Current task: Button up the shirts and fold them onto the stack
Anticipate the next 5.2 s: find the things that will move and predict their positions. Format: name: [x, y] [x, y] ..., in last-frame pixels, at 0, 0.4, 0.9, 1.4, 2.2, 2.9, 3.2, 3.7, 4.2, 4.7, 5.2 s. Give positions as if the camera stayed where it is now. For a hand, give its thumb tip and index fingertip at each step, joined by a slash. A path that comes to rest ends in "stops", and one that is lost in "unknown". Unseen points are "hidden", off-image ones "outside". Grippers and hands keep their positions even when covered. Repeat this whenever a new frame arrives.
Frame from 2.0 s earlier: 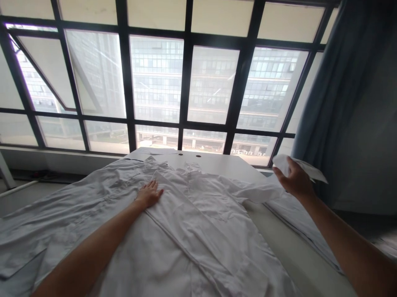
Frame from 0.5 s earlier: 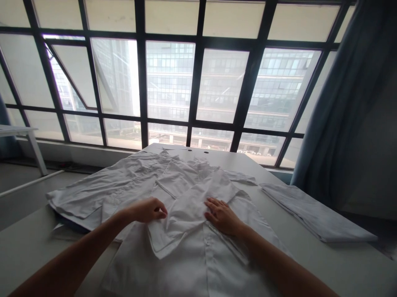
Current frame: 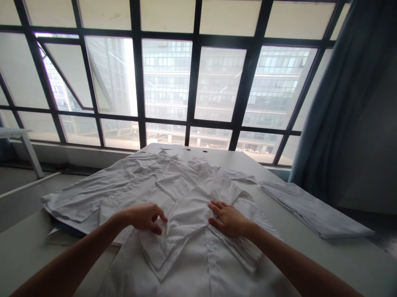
white button-up shirt: [198, 231] [202, 223] [200, 211] [198, 216] [200, 215] [208, 230] [209, 226] [223, 232] [213, 231] [206, 228] [210, 230]
left hand: [158, 236]/[165, 225] [191, 215]/[193, 205] [194, 218]/[199, 200] [194, 218]/[198, 200] [190, 215]/[194, 201] [159, 213]/[155, 197] [158, 216]/[161, 196] [205, 237]/[211, 223] [198, 226]/[201, 215] [197, 232]/[199, 212] [201, 263]/[206, 222]
right hand: [208, 220]/[207, 205] [213, 193]/[214, 185] [215, 174]/[218, 171] [223, 174]/[228, 175] [226, 183]/[230, 179] [263, 216]/[260, 213] [268, 214]/[262, 212] [260, 213]/[245, 207] [231, 217]/[223, 202] [215, 229]/[210, 209] [211, 237]/[205, 218]

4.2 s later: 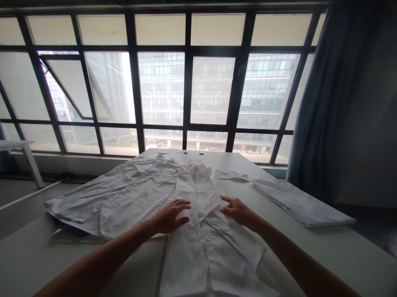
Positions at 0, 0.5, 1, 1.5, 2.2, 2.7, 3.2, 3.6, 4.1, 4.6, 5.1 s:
white button-up shirt: [203, 224] [197, 224] [200, 224] [200, 222] [200, 220] [198, 212] [200, 209] [200, 212] [202, 209] [201, 207] [201, 212]
left hand: [189, 221]/[193, 211] [189, 227]/[192, 210] [191, 252]/[198, 217] [194, 262]/[201, 221] [192, 285]/[202, 234] [194, 212]/[198, 197] [194, 181]/[192, 173] [196, 188]/[196, 181] [197, 189]/[196, 183] [197, 189]/[196, 183] [184, 175]/[181, 173]
right hand: [218, 210]/[213, 199] [205, 224]/[202, 207] [201, 230]/[197, 214] [216, 265]/[200, 225] outside/[201, 292] [195, 257]/[185, 238] [195, 247]/[186, 239] [203, 196]/[203, 186] [207, 176]/[206, 172] [203, 172]/[204, 171] [212, 176]/[213, 176]

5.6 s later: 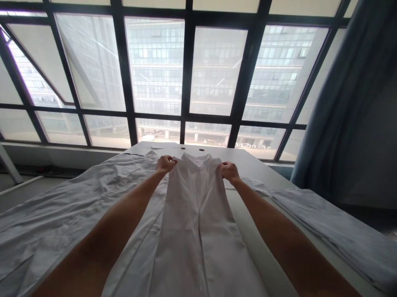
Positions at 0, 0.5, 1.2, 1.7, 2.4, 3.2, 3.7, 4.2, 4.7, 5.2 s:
white button-up shirt: [200, 227] [198, 234] [200, 253] [214, 232] [201, 226] [204, 240] [206, 245] [206, 248] stops
left hand: [177, 161]/[174, 162] [168, 190]/[177, 187] [162, 270]/[181, 256] [168, 246]/[174, 250] [180, 203]/[174, 195] [171, 280]/[168, 244] [164, 277]/[166, 257] [166, 291]/[166, 275] [173, 286]/[171, 280] outside/[202, 272]
right hand: [219, 164]/[219, 167] [222, 195]/[215, 188] [243, 280]/[230, 261] [253, 219]/[241, 225] [227, 199]/[228, 194] [250, 265]/[244, 237] [252, 271]/[250, 243] [256, 275]/[249, 254] [253, 265]/[245, 249] [216, 281]/[209, 241]

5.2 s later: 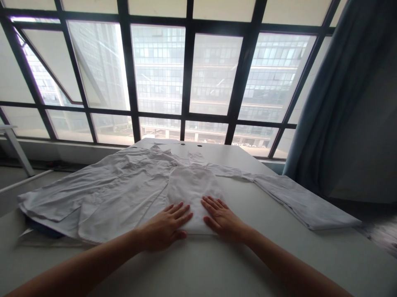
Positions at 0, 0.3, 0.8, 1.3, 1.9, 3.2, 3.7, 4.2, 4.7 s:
white button-up shirt: [196, 202] [194, 203] [199, 241] [214, 256] [219, 264] [209, 238] [212, 244] [274, 195] [288, 193]
left hand: [187, 236]/[194, 215] [188, 231]/[193, 225] [191, 233]/[195, 212] [188, 216]/[187, 198] [189, 215]/[191, 199] outside [183, 210]/[185, 198] [184, 214]/[185, 201] unknown
right hand: [203, 218]/[200, 202] [204, 219]/[200, 205] [202, 222]/[197, 210] [217, 203]/[215, 192] [225, 198]/[229, 193] [226, 205]/[229, 209] [232, 199]/[233, 199] [276, 154]/[272, 156] [269, 177]/[275, 177]

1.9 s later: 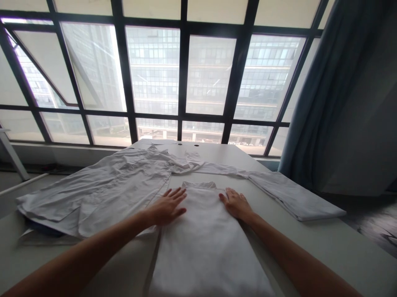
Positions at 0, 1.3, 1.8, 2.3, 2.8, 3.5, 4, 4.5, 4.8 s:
white button-up shirt: [205, 239] [198, 222] [201, 227] [260, 187] [275, 185] [275, 187] [289, 189] [262, 181] [262, 181]
left hand: [186, 209]/[188, 195] [208, 296]/[233, 289] [180, 206]/[182, 195] [181, 209]/[182, 198] unknown
right hand: [220, 194]/[224, 189] [220, 199]/[224, 203] [227, 194]/[227, 194] [266, 150]/[263, 152] [262, 173]/[267, 173] [281, 187]/[278, 189] [275, 196]/[272, 201] [230, 178]/[236, 182] [193, 167]/[198, 166]

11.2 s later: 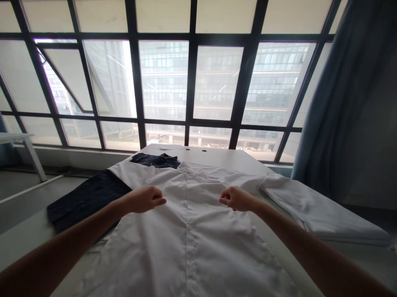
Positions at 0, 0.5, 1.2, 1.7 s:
white button-up shirt: [189, 223] [186, 225] [187, 227] [187, 230]
left hand: [169, 204]/[158, 210] [183, 201]/[179, 208] [191, 199]/[185, 204] [192, 200]/[186, 205]
right hand: [218, 200]/[223, 204] [185, 209]/[189, 211] [189, 200]/[190, 204] [191, 202]/[188, 203]

